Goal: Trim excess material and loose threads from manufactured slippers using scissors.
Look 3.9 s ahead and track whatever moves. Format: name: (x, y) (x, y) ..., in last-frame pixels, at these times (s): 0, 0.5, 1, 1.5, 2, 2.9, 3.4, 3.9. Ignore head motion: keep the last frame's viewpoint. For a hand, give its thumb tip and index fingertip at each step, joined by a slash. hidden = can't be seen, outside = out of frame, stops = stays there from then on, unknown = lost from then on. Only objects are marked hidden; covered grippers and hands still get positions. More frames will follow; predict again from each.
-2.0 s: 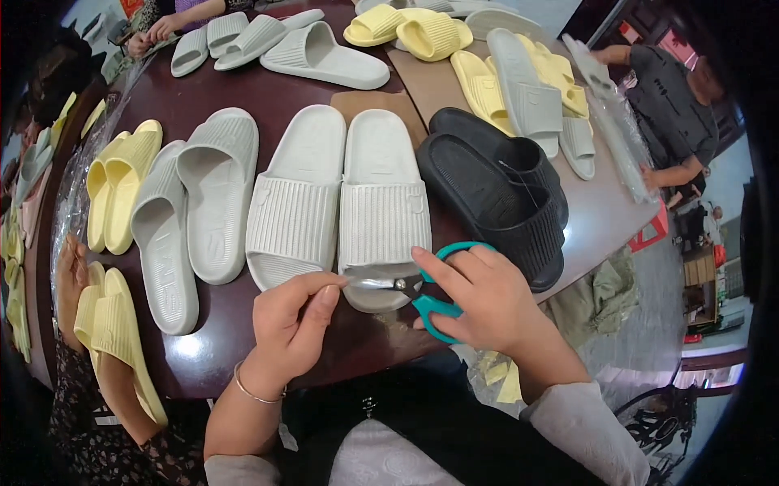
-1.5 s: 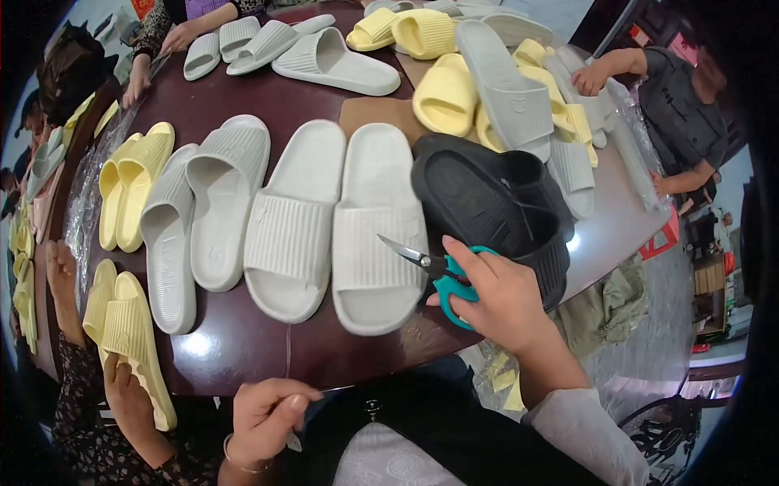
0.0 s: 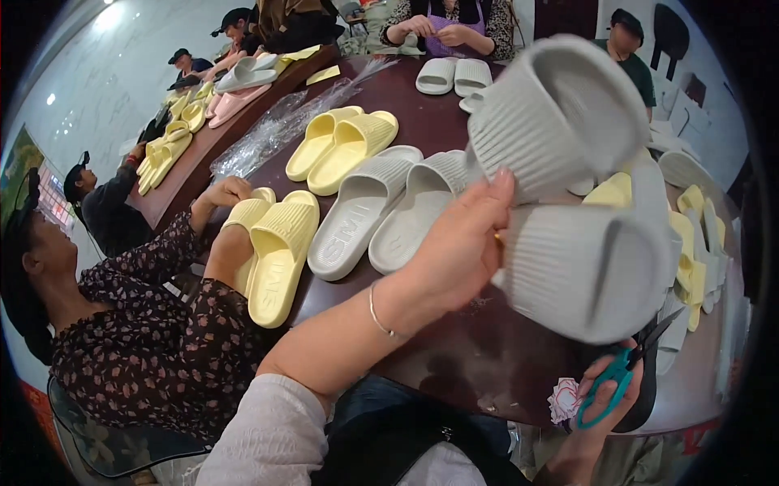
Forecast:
teal-handled scissors: (621, 368) (594, 362) (586, 362) (562, 358) (536, 349) (522, 344) (539, 347) (494, 296)
light gray slipper: (560, 122) (536, 261) (549, 267) (516, 250) (516, 250) (509, 285) (411, 177) (480, 237)
light gray slipper: (584, 270) (465, 208) (469, 233) (461, 212) (469, 206) (443, 257) (471, 251) (484, 168)
left hand: (515, 171)/(535, 184) (498, 214)/(510, 207) (506, 333)/(521, 295) (486, 282)/(494, 258) (475, 269)/(482, 243) (488, 273)/(487, 237) (450, 215)/(444, 192) (444, 205)/(445, 182)
right hand: (612, 382)/(624, 331) (575, 375)/(594, 323) (556, 371)/(586, 327) (531, 369)/(571, 314) (515, 353)/(550, 307) (514, 345)/(542, 323) (537, 362)/(563, 325) (515, 325)/(521, 304)

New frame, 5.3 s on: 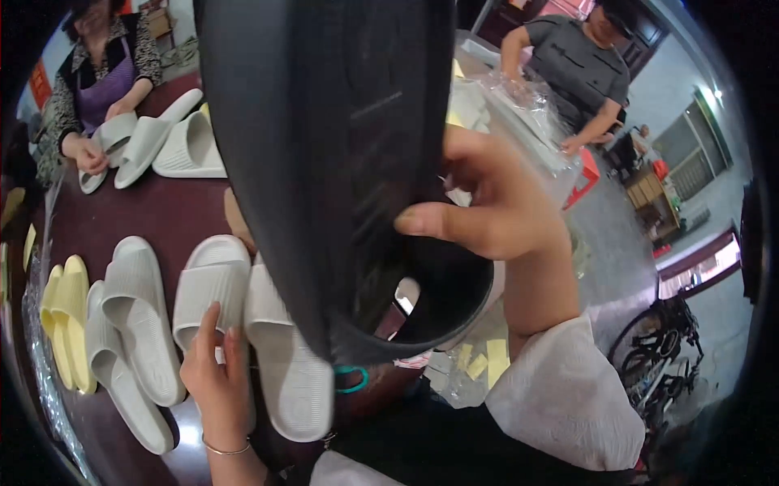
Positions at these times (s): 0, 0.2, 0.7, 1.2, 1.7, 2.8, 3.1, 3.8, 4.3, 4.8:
light gray slipper: (213, 304) (213, 331) (220, 402) (220, 402) (220, 402) (220, 402) (220, 402) (220, 402) (220, 402) (199, 406)
black slipper: (329, 182) (198, 251) (173, 310) (186, 295) (149, 316) (168, 294) (168, 312) (164, 322) (148, 302) (179, 305)
black slipper: (444, 292) (355, 262) (198, 202) (224, 204) (198, 204) hidden hidden hidden (211, 333) (176, 320)
left hand: (228, 336)/(212, 312) (181, 354)/(173, 326) (127, 361)/(121, 317) (141, 331)/(137, 301) (132, 358)/(141, 333) (192, 356)/(182, 342) (208, 379)/(185, 362) (252, 424)/(216, 396) (292, 392)/(258, 357) (268, 359)/(253, 352)
right hand: (399, 232)/(382, 173) (229, 249)/(213, 207) (169, 266)/(164, 232) (219, 257)/(214, 211) (193, 271)/(169, 232) (338, 360)/(335, 337) (316, 328)/(296, 266) (309, 368)/(280, 341) (274, 313)/(223, 283) (315, 330)/(283, 276)

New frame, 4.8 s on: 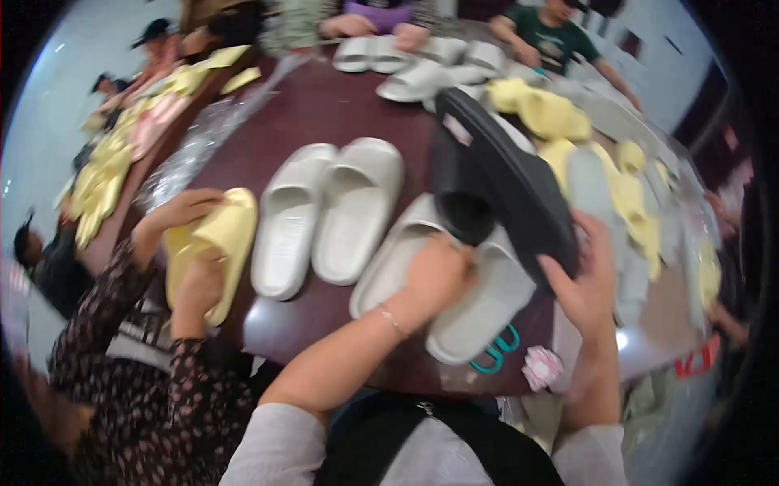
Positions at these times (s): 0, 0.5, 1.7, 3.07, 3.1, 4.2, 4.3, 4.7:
teal-handled scissors: (497, 350) (497, 350) (497, 350) (459, 355) (458, 353) (512, 384) (514, 394) (598, 341)
light gray slipper: (484, 298) (490, 319) (485, 291) (457, 215) stops
light gray slipper: (392, 261) (415, 269) (418, 246) (409, 192) stops
black slipper: (511, 182) (528, 166) (524, 186) (490, 220) (488, 217) (515, 191) (545, 250) (561, 277)
black slipper: (463, 194) (480, 194) (586, 174) (482, 298) stops
left hand: (472, 273)/(464, 262) (480, 285)/(478, 271) (469, 270)/(463, 260) (408, 298)/(411, 272) (408, 293)/(409, 267) (425, 227)/(419, 194) (485, 307)/(492, 260) (520, 364)/(544, 346)
right hand: (556, 256)/(575, 212) (525, 236)/(523, 208) (585, 230)/(596, 213) (488, 365)/(495, 349) (486, 362)/(495, 345) (542, 396)/(558, 369) (548, 407)/(564, 379) (623, 370)/(617, 335)

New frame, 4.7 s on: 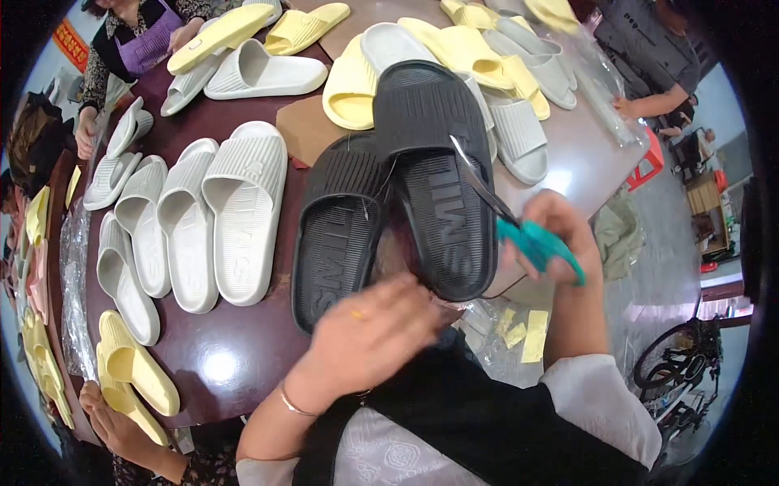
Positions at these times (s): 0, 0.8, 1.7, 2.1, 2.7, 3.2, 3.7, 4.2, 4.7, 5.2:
teal-handled scissors: (517, 228) (449, 217) (457, 200) (471, 134) (459, 129) (459, 148) (510, 160) (476, 150) (503, 149) (467, 151)
black slipper: (436, 176) (436, 176) (436, 176) (436, 176) (436, 176) (407, 210) (411, 229) (393, 212) (396, 216) (395, 222)
black slipper: (341, 225) (341, 225) (341, 225) (341, 225) (341, 225) (299, 235) (306, 256) (287, 223) (270, 215) (290, 217)
left hand: (419, 330)/(431, 304) (362, 233)/(349, 208) (299, 282)/(299, 288) (302, 418)/(298, 421) (341, 403)/(335, 388) (385, 248)/(332, 198) (379, 226)/(348, 202) (358, 227)/(326, 199) (372, 248)/(323, 198) (365, 226)/(334, 172)
right hand: (563, 283)/(531, 235) (454, 252)/(459, 172) (457, 224)/(452, 171) (475, 153)/(473, 101) (444, 146)/(458, 99) (444, 147)/(452, 111) (488, 166)/(487, 129) (461, 152)/(471, 117) (486, 157)/(478, 119) (452, 148)/(461, 123)

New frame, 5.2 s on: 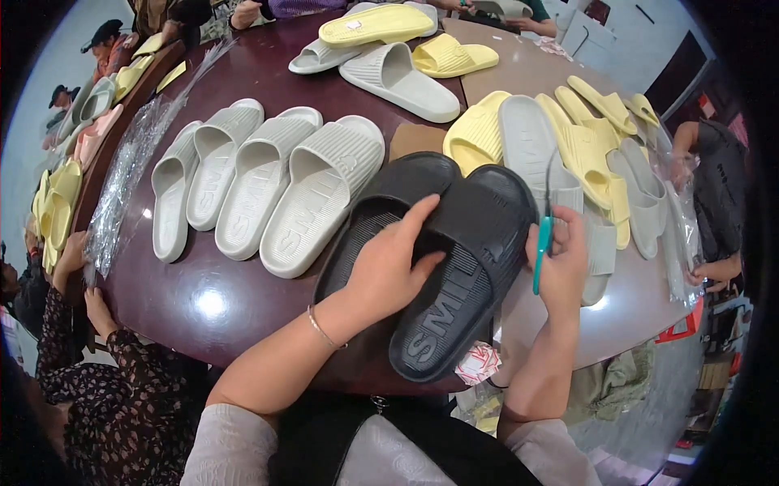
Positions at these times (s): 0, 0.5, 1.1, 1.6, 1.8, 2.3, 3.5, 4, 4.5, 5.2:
teal-handled scissors: (543, 237) (517, 267) (584, 207) (598, 219) (596, 187) (555, 213) (551, 210) (503, 252) (534, 278) (556, 269)
black slipper: (469, 267) (439, 276) (440, 260) stops
black slipper: (377, 216) (351, 230) (293, 263) stops
light gray slipper: (533, 152) (533, 152) (533, 152) (581, 215) (541, 187) (471, 206) (439, 182) (383, 200) (378, 199) (371, 196)
left hand: (431, 258)/(431, 199) (410, 244)/(415, 203) (435, 277)/(445, 247) (486, 340)/(495, 321) (476, 323)/(483, 262) (453, 289)/(439, 233) (396, 247)/(390, 213) (360, 270)/(357, 237) (350, 271)/(346, 237) (344, 266)/(339, 235)
right hand: (533, 229)/(549, 211) (509, 267)/(521, 242) (574, 213)/(594, 192) (599, 228)/(601, 193) (582, 196)/(595, 162) (531, 214)/(556, 176) (539, 228)/(565, 187) (515, 272)/(549, 222) (531, 297)/(553, 257) (551, 288)/(566, 254)

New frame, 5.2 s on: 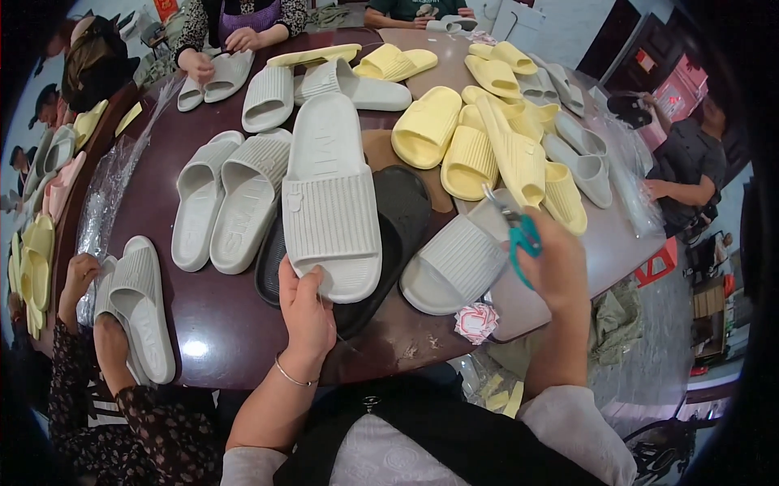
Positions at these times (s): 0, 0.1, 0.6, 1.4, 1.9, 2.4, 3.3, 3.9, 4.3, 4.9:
teal-handled scissors: (519, 231) (543, 234) (449, 302) (377, 328) (373, 322) (499, 370) (484, 238) (437, 230) (421, 226) (493, 171)
light gray slipper: (330, 198) (331, 200) (344, 185) (314, 179) (316, 172) (298, 175) (388, 211) (366, 205) (369, 208) (373, 237)
light gray slipper: (460, 258) (460, 258) (460, 258) (460, 258) (460, 258) (460, 258) (463, 260) (429, 275) (429, 275) (420, 83)
left hand: (317, 269)/(306, 241) (317, 269)/(307, 241) (330, 282)/(303, 246) (323, 284)/(283, 254) (324, 280)/(284, 251) (298, 265)/(273, 238) (339, 273)/(327, 236) (325, 276)/(296, 216) (322, 277)/(297, 214) (309, 278)/(297, 235)
right hand: (518, 250)/(525, 214) (537, 251)/(550, 217) (425, 322)/(438, 270) (351, 341)/(368, 298) (352, 332)/(368, 293) (506, 378)/(490, 361) (470, 250)/(481, 212) (435, 259)/(433, 202) (419, 262)/(417, 191) (449, 178)/(476, 124)

